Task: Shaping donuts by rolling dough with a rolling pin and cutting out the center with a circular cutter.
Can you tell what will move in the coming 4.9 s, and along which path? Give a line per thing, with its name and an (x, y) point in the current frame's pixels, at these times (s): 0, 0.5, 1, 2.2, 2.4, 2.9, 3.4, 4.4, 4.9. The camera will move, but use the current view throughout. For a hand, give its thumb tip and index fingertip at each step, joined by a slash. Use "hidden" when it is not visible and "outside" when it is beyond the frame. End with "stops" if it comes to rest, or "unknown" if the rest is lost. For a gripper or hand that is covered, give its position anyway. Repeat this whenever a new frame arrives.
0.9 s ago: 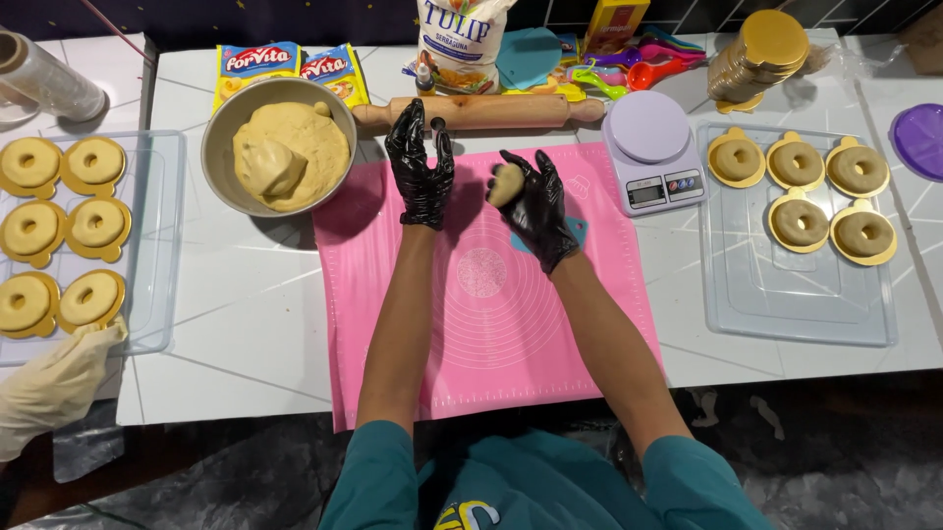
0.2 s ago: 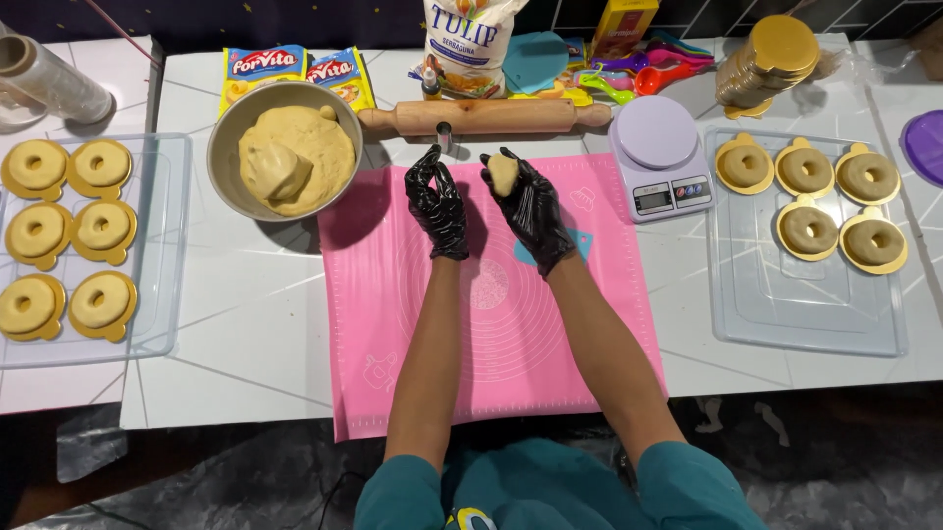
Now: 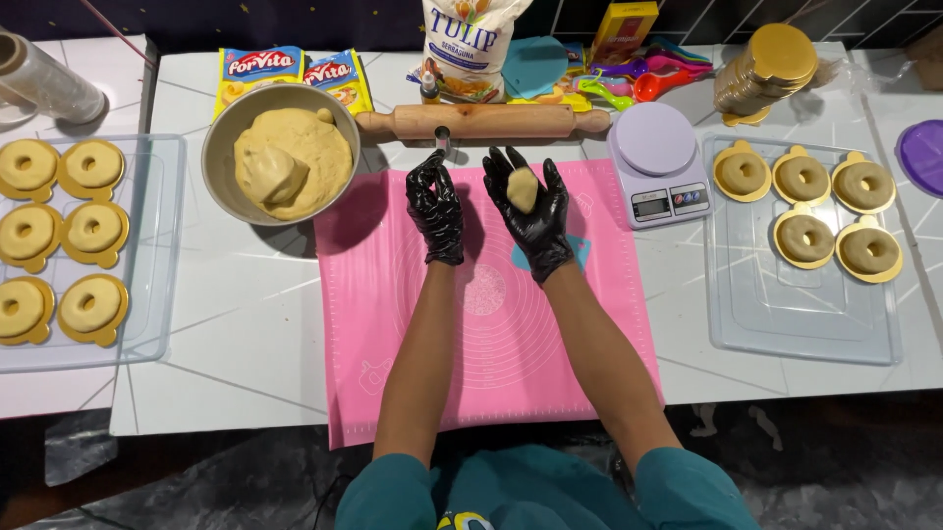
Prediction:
small piece of pale dough: (522, 190) (509, 172) (537, 191) (517, 188) (510, 181) (512, 191) (520, 202) (500, 186) (503, 179)
left hand: (438, 167)/(434, 163) (458, 165)/(458, 160) (452, 167)/(454, 160) stops
right hand: (544, 158)/(511, 152) (525, 148)/(504, 147) (548, 151)/(520, 180) (534, 148)/(508, 178) (521, 152)/(493, 149) (530, 156)/(498, 182) (535, 160)/(509, 200) (521, 154)/(492, 148) (512, 158)/(482, 156)

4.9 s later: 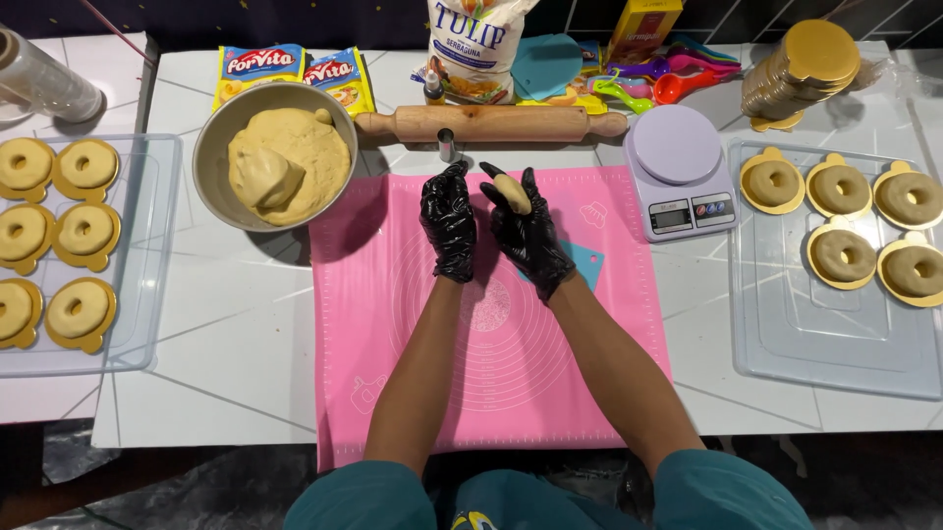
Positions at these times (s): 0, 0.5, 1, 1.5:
small piece of pale dough: (511, 193) (522, 206) (526, 220) (512, 212)
right hand: (522, 171)/(490, 168) (543, 173)/(513, 194) (543, 179)/(505, 192) (522, 182)/(496, 173)

